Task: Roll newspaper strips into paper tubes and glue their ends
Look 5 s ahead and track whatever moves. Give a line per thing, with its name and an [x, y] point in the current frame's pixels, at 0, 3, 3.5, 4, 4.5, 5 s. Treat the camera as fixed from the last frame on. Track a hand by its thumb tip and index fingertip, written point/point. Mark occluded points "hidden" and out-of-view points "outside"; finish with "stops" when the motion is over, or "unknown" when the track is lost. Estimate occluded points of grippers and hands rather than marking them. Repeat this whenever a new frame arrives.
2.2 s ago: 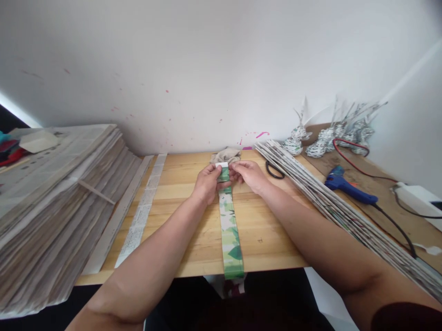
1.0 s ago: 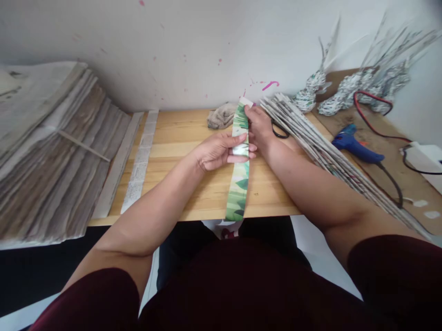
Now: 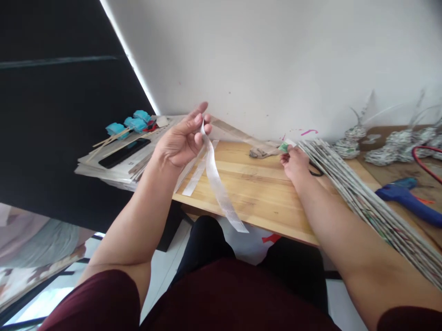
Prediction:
newspaper strip with green print at one end: [215, 124] hidden hidden [266, 156] [250, 195] [255, 198]
right hand: [286, 142]/[291, 151] [238, 212]/[237, 214] [239, 197]/[234, 199] unknown

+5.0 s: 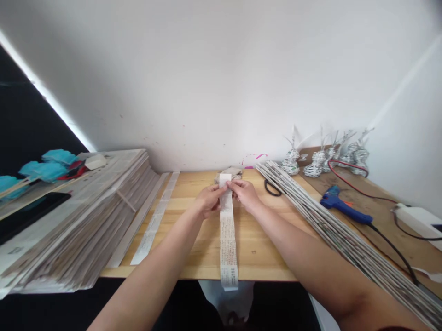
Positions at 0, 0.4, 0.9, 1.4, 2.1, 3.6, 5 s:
left hand: [230, 185]/[230, 187] [226, 186]/[229, 186] [227, 188]/[231, 188] [229, 189]/[232, 191] [235, 193]/[238, 197] [232, 188]/[236, 191] [231, 186]/[231, 190]

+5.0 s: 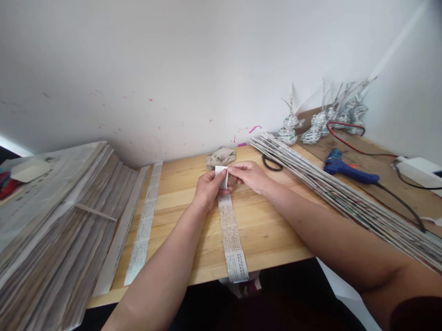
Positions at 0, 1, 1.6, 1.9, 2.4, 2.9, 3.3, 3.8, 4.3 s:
left hand: [229, 170]/[229, 173] [230, 172]/[231, 176] [232, 173]/[235, 176] [227, 172]/[231, 173] [230, 173]/[232, 176] [234, 175]/[234, 176] [228, 171]/[231, 174] [232, 174]/[232, 174] [235, 178]/[233, 178]
right hand: [227, 169]/[224, 173] [227, 167]/[231, 174] stops

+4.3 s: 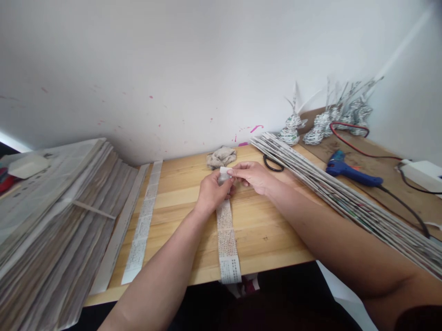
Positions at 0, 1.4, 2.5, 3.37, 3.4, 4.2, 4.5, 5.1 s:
left hand: [235, 178]/[233, 178] [230, 173]/[232, 175] [230, 172]/[226, 165] [226, 169]/[228, 172] [226, 169]/[228, 172] [221, 167]/[226, 165] [224, 168]/[229, 168] [231, 173]/[232, 176]

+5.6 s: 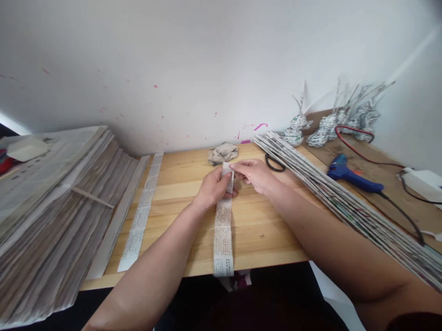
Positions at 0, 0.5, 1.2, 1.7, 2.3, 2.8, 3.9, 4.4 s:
left hand: [234, 172]/[234, 176] [237, 174]/[238, 177] [240, 174]/[238, 177] [241, 174]/[237, 181] [243, 177]/[241, 182] [243, 178]/[242, 184] [247, 188]/[244, 185] [244, 181]/[244, 187]

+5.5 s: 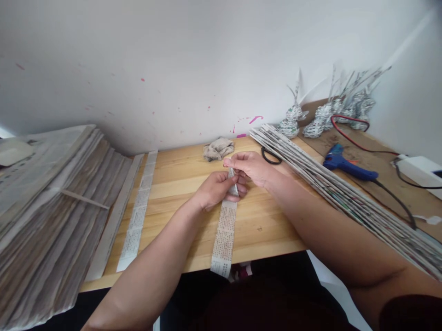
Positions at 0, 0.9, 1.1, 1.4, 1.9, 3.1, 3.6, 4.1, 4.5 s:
left hand: [242, 176]/[245, 183] [243, 178]/[247, 184] [244, 179]/[250, 185] [241, 174]/[246, 180] [244, 175]/[246, 183] [243, 174]/[251, 179] [229, 165]/[241, 166] [237, 172]/[245, 177] [244, 177]/[248, 182]
right hand: [222, 161]/[230, 168] [227, 158]/[226, 164] [231, 148]/[229, 162] [228, 161]/[221, 167] [228, 154]/[228, 164] [233, 148]/[234, 155] unknown

